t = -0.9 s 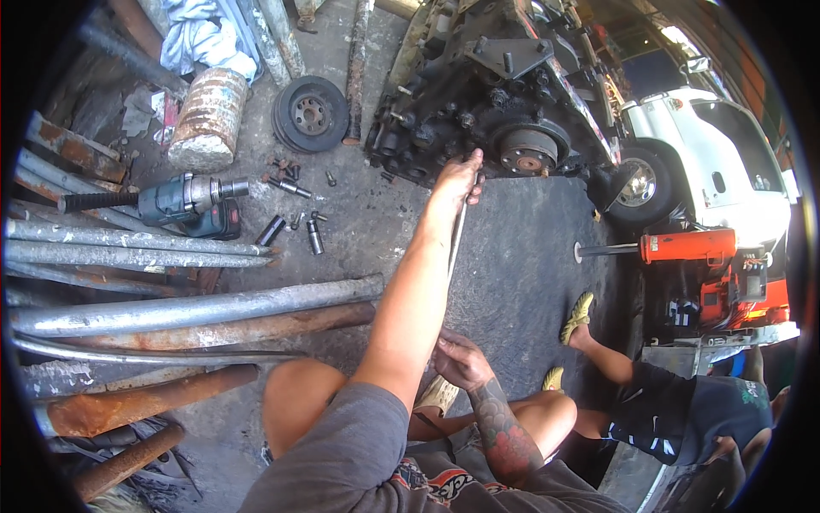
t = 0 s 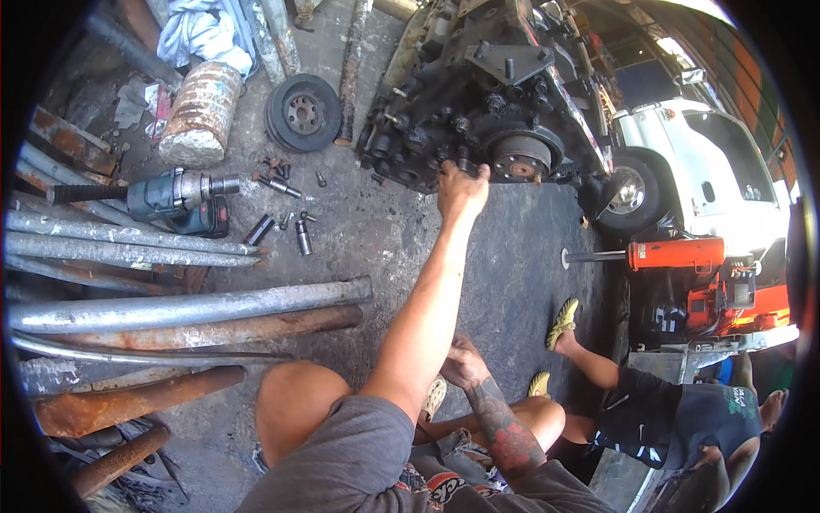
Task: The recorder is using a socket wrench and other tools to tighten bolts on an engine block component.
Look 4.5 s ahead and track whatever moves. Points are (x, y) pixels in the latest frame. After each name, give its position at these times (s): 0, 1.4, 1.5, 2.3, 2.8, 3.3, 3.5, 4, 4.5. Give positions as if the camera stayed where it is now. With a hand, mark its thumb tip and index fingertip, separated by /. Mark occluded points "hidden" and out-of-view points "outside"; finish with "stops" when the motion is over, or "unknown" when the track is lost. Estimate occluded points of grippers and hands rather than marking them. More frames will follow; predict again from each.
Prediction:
left hand: (479, 166)/(452, 168) (476, 167)/(475, 177) (469, 167)/(462, 172) (472, 162)/(461, 169) (473, 168)/(450, 169) (457, 157)/(443, 162) (449, 154)/(461, 166) (450, 160)/(463, 175) (363, 151)/(388, 146)
right hand: (440, 344)/(426, 333) (448, 333)/(426, 321) (444, 333)/(426, 325) (432, 333)/(415, 317) (433, 339)/(422, 320) (428, 338)/(423, 324) (445, 330)/(429, 318) (431, 337)/(423, 323) (443, 317)/(436, 316)

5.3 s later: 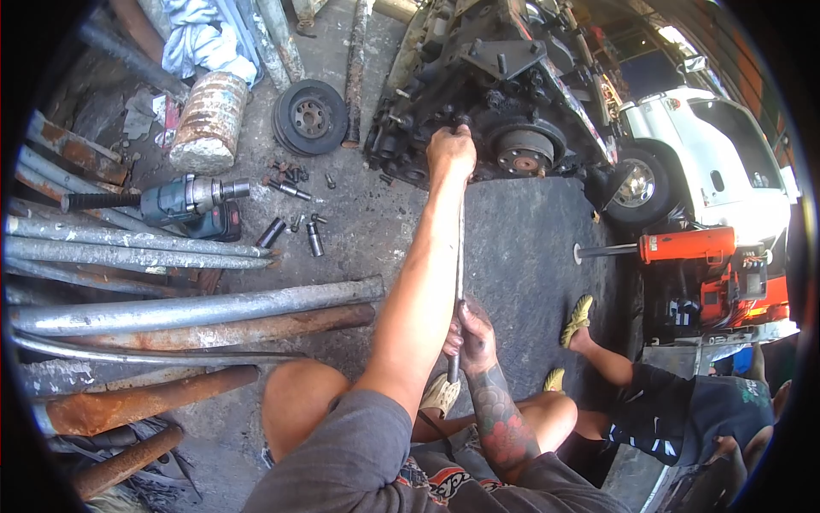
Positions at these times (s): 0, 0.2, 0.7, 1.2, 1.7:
long steel socket wrench (breaker bar with socket): (460, 254) (457, 261) (435, 246) (425, 247) (440, 259)
left hand: (461, 129)/(458, 139) (457, 129)/(448, 136) (450, 126)/(459, 141) (435, 133)/(446, 142) (429, 157)/(422, 166)
right hand: (458, 308)/(442, 295) (447, 307)/(456, 288) (422, 331)/(412, 327) (419, 343)/(398, 337) (451, 339)/(420, 335)

